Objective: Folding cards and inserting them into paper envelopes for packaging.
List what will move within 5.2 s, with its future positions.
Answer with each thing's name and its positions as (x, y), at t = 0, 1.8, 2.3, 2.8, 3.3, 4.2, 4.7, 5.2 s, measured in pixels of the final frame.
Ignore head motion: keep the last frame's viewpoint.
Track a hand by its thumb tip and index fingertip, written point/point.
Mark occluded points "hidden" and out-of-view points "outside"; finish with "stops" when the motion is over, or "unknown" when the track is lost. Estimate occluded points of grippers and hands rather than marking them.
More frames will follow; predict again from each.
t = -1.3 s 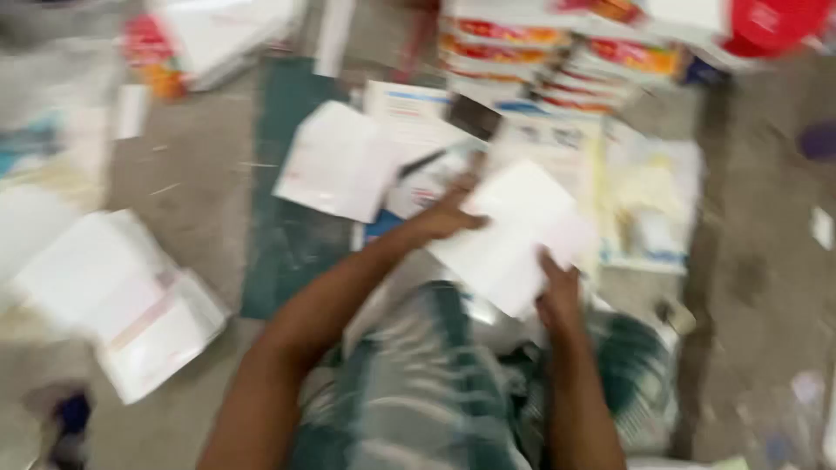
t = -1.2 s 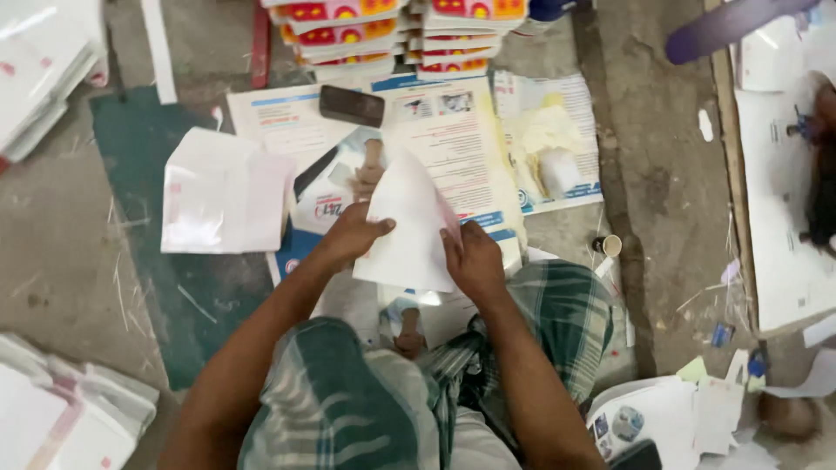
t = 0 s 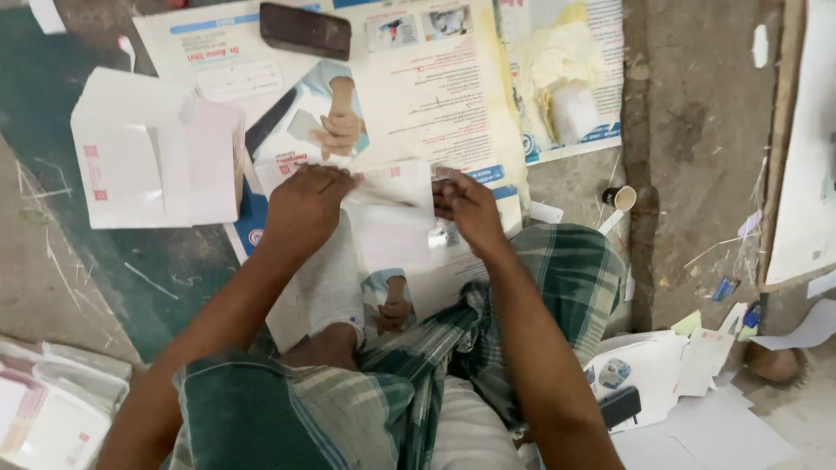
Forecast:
stack of white paper envelopes: (381, 206) hidden hidden (413, 178) (416, 167) (423, 145) (417, 150) (385, 122)

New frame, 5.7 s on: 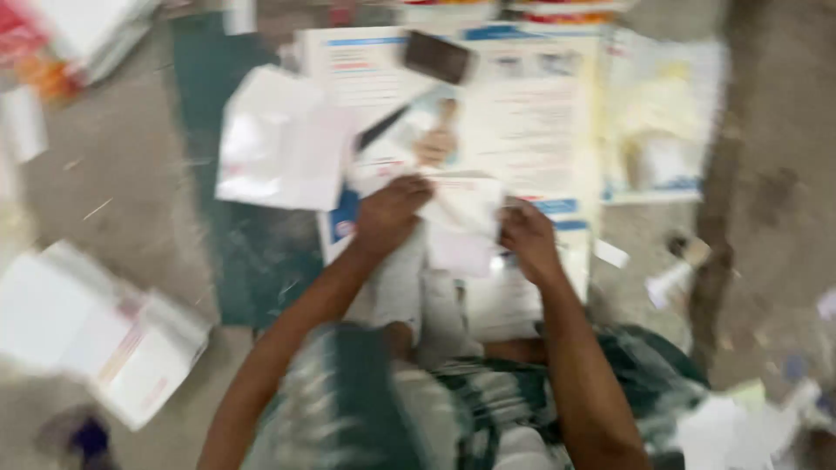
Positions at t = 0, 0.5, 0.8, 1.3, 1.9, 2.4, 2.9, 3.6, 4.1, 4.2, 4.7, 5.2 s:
stack of white paper envelopes: (455, 219) (458, 219) (468, 236) (458, 210) (474, 215) (468, 213) (463, 212) (466, 184) (465, 177) (465, 173) (468, 181) (455, 173)
left hand: (423, 223)/(440, 203) (421, 213)/(433, 198) (429, 210)/(447, 195) (415, 208)/(431, 188) (425, 202)/(443, 186) (434, 201)/(448, 187) (424, 199)/(439, 183) (414, 178)/(426, 156) (420, 180)/(430, 158) (421, 180)/(431, 159) (425, 187)/(430, 164) (421, 182)/(427, 159)
right hand: (515, 223)/(516, 204) (492, 231)/(501, 218) (513, 219)/(519, 191) (499, 222)/(508, 215) (505, 221)/(505, 208) (499, 223)/(504, 214) (500, 214)/(503, 204) (486, 189)/(491, 176) (497, 187)/(495, 171) (498, 187)/(497, 175) (496, 192)/(492, 172) (488, 191)/(489, 182)

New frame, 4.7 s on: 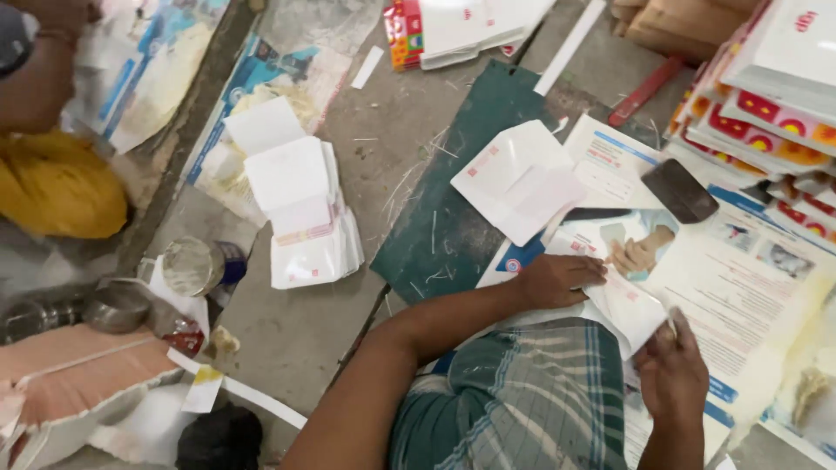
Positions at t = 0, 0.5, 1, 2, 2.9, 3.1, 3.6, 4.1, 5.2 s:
stack of white paper envelopes: (624, 311) (616, 297) (612, 290) (617, 298) (610, 298) (611, 317) (622, 334) (622, 340) (627, 333)
left hand: (583, 294)/(601, 277) (580, 287)/(598, 272) (581, 282)/(594, 267) (584, 290)/(595, 272) (577, 288)/(589, 274) (580, 309)/(595, 288) (599, 315)/(611, 305) (602, 317)/(612, 307) (605, 316)/(618, 303)
right hand: (646, 337)/(649, 317) (639, 331)/(642, 324) (638, 323)/(643, 306) (640, 327)/(645, 310) (632, 324)/(639, 317) (652, 341)/(665, 325) (653, 359)/(663, 343) (648, 359)/(655, 356) (661, 347)/(672, 333)

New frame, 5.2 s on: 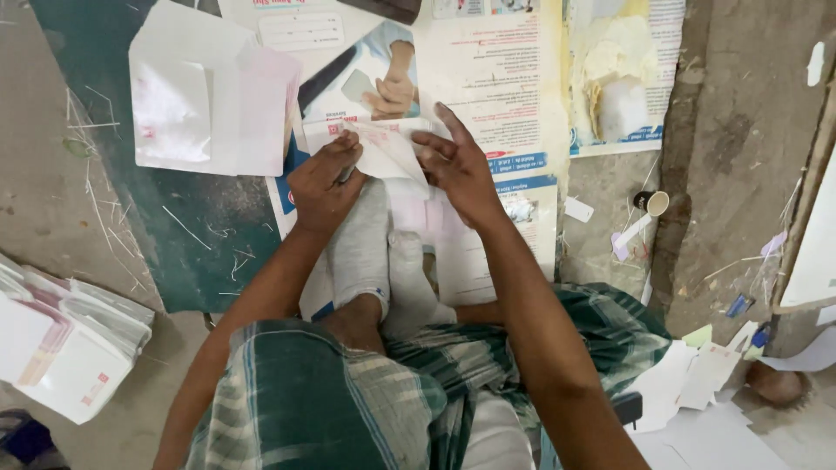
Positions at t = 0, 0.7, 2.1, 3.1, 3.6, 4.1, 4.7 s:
stack of white paper envelopes: (389, 163) (389, 158) (387, 155) (380, 142) (372, 154) stops
left hand: (362, 161)/(360, 142) (358, 153)/(354, 139) (353, 153)/(351, 137) (342, 149)/(341, 132) (346, 161)/(339, 146) (345, 148)/(337, 137) (345, 141)/(313, 111)
right hand: (422, 155)/(424, 132) (424, 153)/(427, 129) (417, 150)/(420, 134) (406, 145)/(407, 121) (404, 150)/(406, 133) (401, 147)/(403, 125) (400, 151)/(401, 124)

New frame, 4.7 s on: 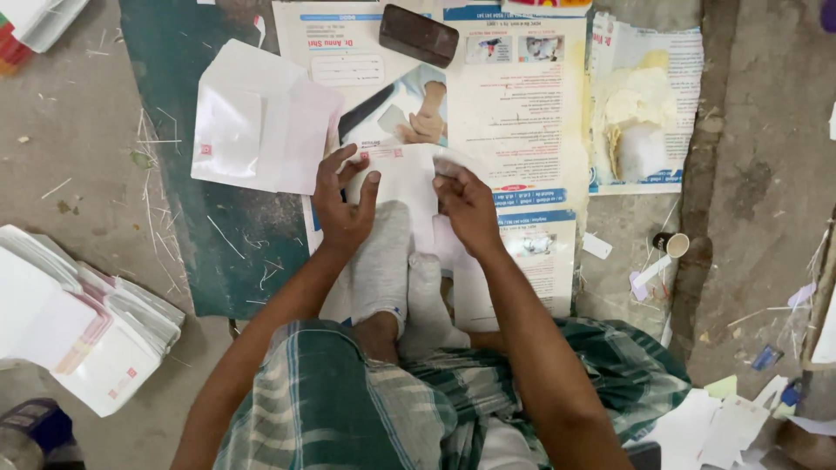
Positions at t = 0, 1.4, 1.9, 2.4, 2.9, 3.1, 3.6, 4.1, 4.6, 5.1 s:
stack of white paper envelopes: (402, 183) (464, 220) (464, 220) (464, 220) (464, 220) (464, 220) (464, 220) hidden hidden hidden
stack of white paper envelopes: (264, 125) (264, 125) (209, 108) (247, 118) (393, 128) (443, 175) (519, 193) (431, 187) (423, 195) (410, 196)
left hand: (376, 174)/(350, 146) (250, 107)/(215, 80) (233, 129)/(225, 115) (227, 138)/(229, 129) (340, 152)/(337, 144) (378, 162)/(385, 162) (409, 165)/(411, 150) (359, 145)/(370, 113) (348, 192)/(373, 176) (367, 222)/(377, 180)
right hand: (425, 185)/(428, 161) (374, 178)/(393, 132) (294, 146)/(317, 118) (278, 131)/(307, 113) (421, 142)/(417, 108) (456, 160)/(472, 154) (516, 167)/(505, 153) (432, 221)/(434, 249) (460, 196)/(455, 194) (452, 200)/(457, 179)

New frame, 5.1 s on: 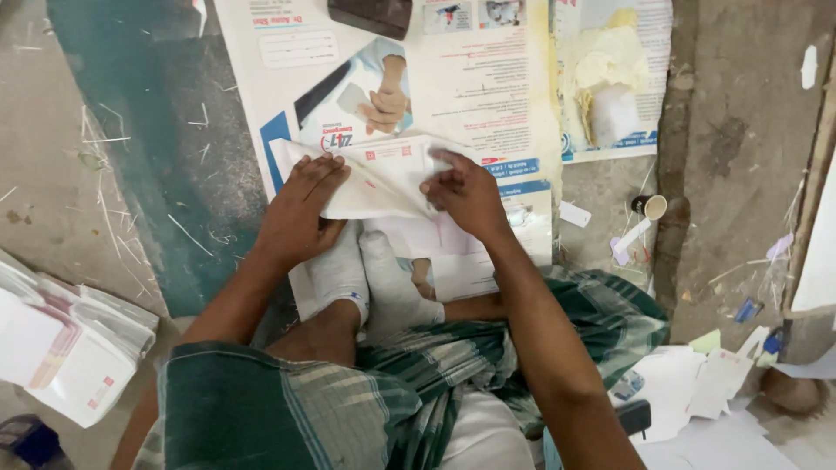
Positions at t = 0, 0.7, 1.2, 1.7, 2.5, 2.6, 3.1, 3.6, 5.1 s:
left hand: (344, 217)/(349, 172) (354, 221)/(346, 168) (357, 213)/(351, 162) (354, 210)/(355, 165) (353, 205)/(352, 160) (355, 202)/(352, 159) (349, 213)/(348, 166) (359, 220)/(350, 167) (348, 215)/(348, 168)
right hand: (432, 185)/(437, 162) (429, 184)/(433, 165) (428, 186)/(431, 156) (435, 172)/(440, 145) (432, 173)/(431, 149) (437, 166)/(432, 146) (433, 186)/(431, 157) (425, 184)/(430, 164) (422, 175)/(424, 158)

